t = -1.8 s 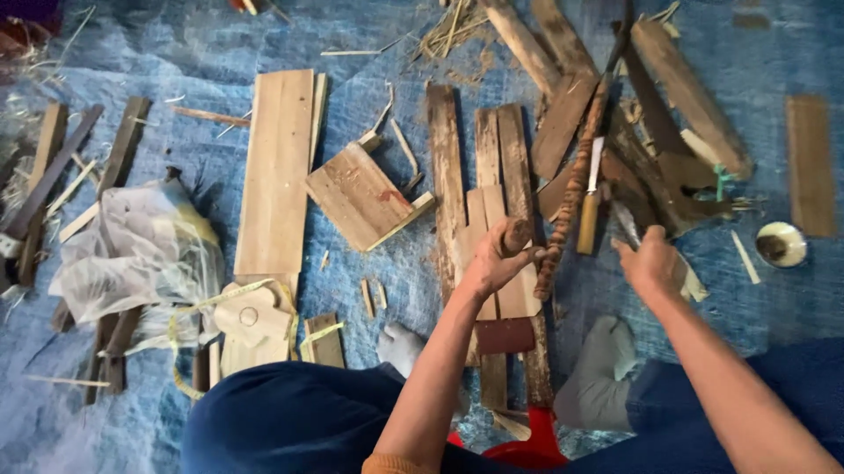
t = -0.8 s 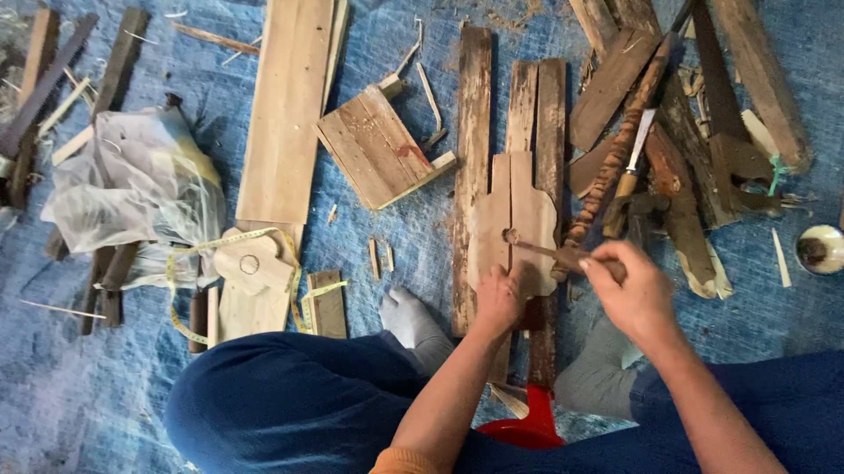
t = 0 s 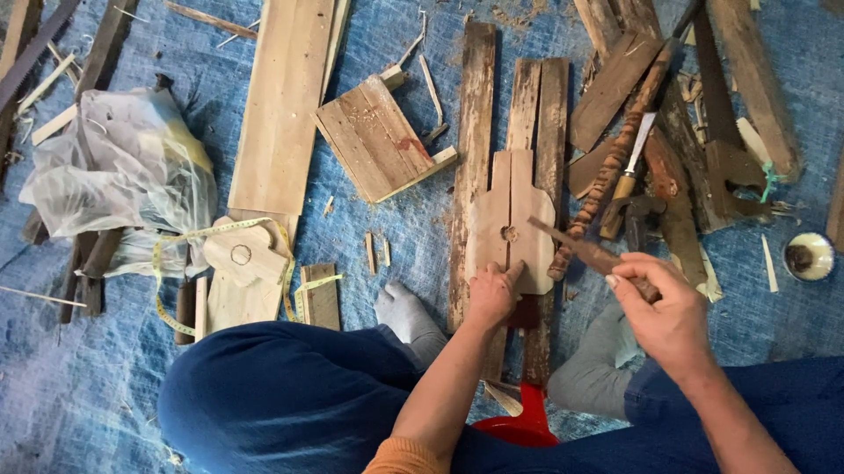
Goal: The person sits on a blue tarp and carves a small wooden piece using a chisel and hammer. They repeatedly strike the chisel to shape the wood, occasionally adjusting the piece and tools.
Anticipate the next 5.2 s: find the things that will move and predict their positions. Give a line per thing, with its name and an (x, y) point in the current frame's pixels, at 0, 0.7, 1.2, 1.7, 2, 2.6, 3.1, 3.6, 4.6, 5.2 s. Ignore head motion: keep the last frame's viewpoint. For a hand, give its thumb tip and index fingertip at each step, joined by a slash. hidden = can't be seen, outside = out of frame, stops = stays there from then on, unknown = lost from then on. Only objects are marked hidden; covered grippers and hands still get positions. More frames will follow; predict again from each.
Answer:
wooden-handled chisel: (593, 255) (567, 261) (557, 249) (549, 247) (547, 231) (553, 232) (551, 228) (548, 219) (554, 220) (537, 225)
claw hammer: (637, 237) (637, 237) (637, 237) (637, 237) (637, 237) (644, 271) (648, 247) (656, 249) (648, 253) (619, 274)
left hand: (517, 293)/(521, 261) (511, 291)/(520, 261) (513, 301)/(522, 272) (543, 276)/(537, 207) (590, 254)/(582, 189) (578, 240)/(572, 230) (584, 236)/(573, 229) (574, 229)/(565, 224) (578, 225)/(570, 225) (565, 231)/(549, 241)
right hand: (616, 283)/(615, 276) (592, 287)/(589, 282) (574, 263)/(572, 257) (551, 252)/(553, 251) (544, 229)/(556, 208) (629, 269)/(642, 265) (632, 246)/(643, 242) (631, 245)/(635, 220) (628, 258)/(616, 261) (592, 263)/(587, 225)

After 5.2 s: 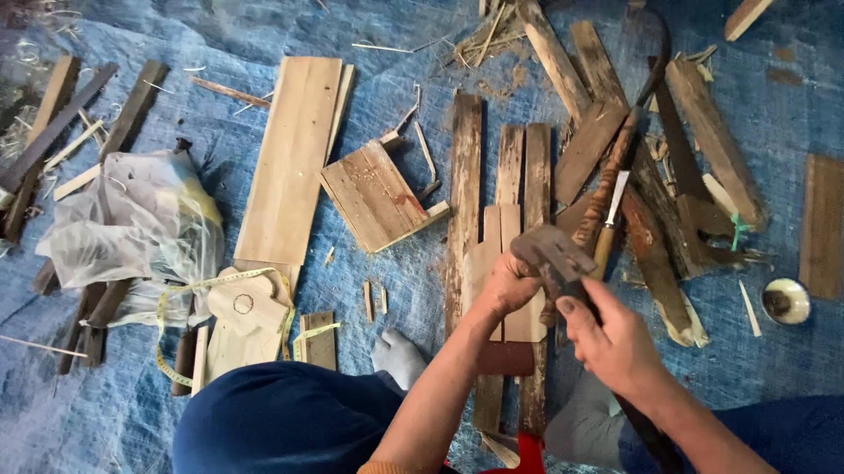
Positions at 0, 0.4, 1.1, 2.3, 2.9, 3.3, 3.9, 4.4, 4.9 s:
wooden-handled chisel: (520, 267) (535, 262) (539, 266) (554, 270) (564, 272) (589, 277) (627, 281) (649, 275) (627, 280)
claw hammer: (587, 311) (659, 308) (713, 344) (658, 268) (684, 291) (676, 294) stops
left hand: (545, 272)/(531, 282) (556, 269)/(552, 261) (557, 272)/(556, 267) (577, 284)/(568, 270) (601, 288)/(573, 251) (616, 274)/(605, 248) (536, 340)/(502, 298) (542, 352)/(540, 323) (539, 343)/(519, 299)
right hand: (565, 301)/(562, 267) (686, 359)/(640, 310) (681, 370)/(650, 336) (641, 253)/(661, 262) (656, 283)/(681, 273) (588, 282)/(578, 255) (649, 265)/(655, 252) (659, 268)/(664, 259) (635, 272)/(642, 270)

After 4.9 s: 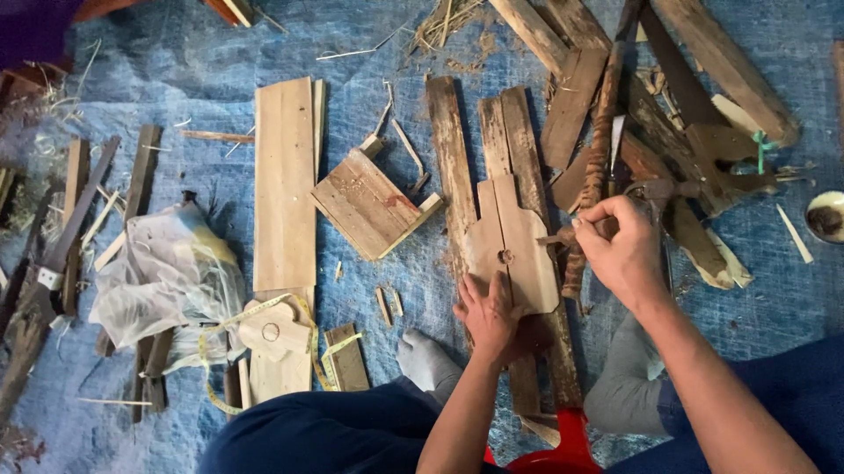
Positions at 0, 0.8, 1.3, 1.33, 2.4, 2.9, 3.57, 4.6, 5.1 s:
wooden-handled chisel: (575, 234) (535, 249) (532, 247) (532, 247) (527, 249) (523, 246) stops
claw hammer: (659, 230) (659, 230) (659, 230) (659, 230) (659, 230) (659, 230) (659, 230) (650, 254) (623, 231)
left hand: (524, 312)/(496, 272) (520, 314)/(493, 276) (519, 313)/(492, 277) (520, 313)/(492, 277) (519, 314)/(492, 277) (520, 315)/(492, 277) (507, 299)/(486, 266) (548, 252)/(548, 239) (547, 250)/(544, 246)
right hand: (581, 224)/(587, 221) (542, 242)/(550, 240) (539, 242)/(547, 240) (539, 241)/(547, 239) (536, 243)/(541, 241) (531, 241)/(535, 238) (517, 238)/(521, 235) (635, 265)/(650, 257) (607, 217)/(609, 241)

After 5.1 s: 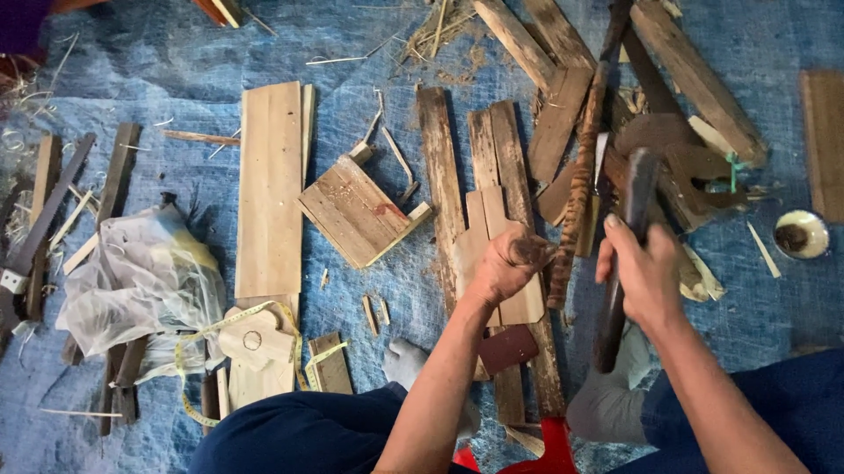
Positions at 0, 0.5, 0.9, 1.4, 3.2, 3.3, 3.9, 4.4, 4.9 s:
wooden-handled chisel: (525, 250) (523, 251) (516, 254) (519, 265) (522, 254) (517, 249) (523, 257) (516, 266) (523, 261)
claw hammer: (626, 237) (592, 302) (593, 304) (591, 314) (596, 309) (593, 304) (630, 292) (590, 319) (728, 333)
left hand: (551, 255)/(548, 251) (546, 259)/(518, 272) (543, 258)/(525, 268) (546, 267)/(544, 253) (536, 260)/(537, 253) (536, 259)/(539, 254) (550, 265)/(545, 265) (530, 264)/(532, 272) (542, 269)/(533, 270)
right hand: (611, 224)/(612, 246) (567, 319)/(572, 261) (563, 305)/(566, 273) (563, 308)/(570, 266) (558, 287)/(570, 276) (553, 279)/(571, 293) (615, 293)/(604, 299) (559, 304)/(580, 315) (730, 398)/(658, 366)

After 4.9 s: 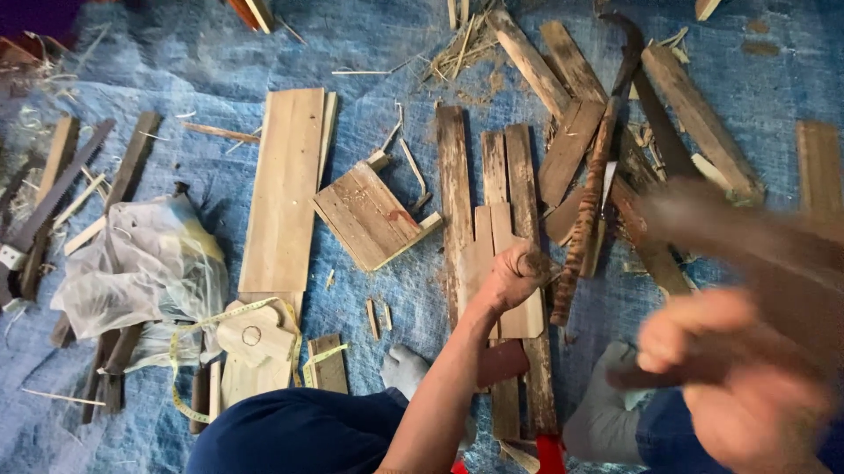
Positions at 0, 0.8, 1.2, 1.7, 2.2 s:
wooden-handled chisel: (530, 265) (531, 253) (534, 252) (522, 258) (515, 251)
claw hammer: (732, 316) (634, 304) (612, 303) (632, 284) (578, 287)
left hand: (548, 272)/(541, 272) (549, 267)/(551, 263) (558, 266)/(556, 252) (502, 300)/(501, 279) (511, 328)/(502, 296)
right hand: (736, 363)/(668, 341) (604, 293)/(603, 320) (594, 283)/(594, 309) (618, 271)/(645, 265) (506, 247)/(512, 222)

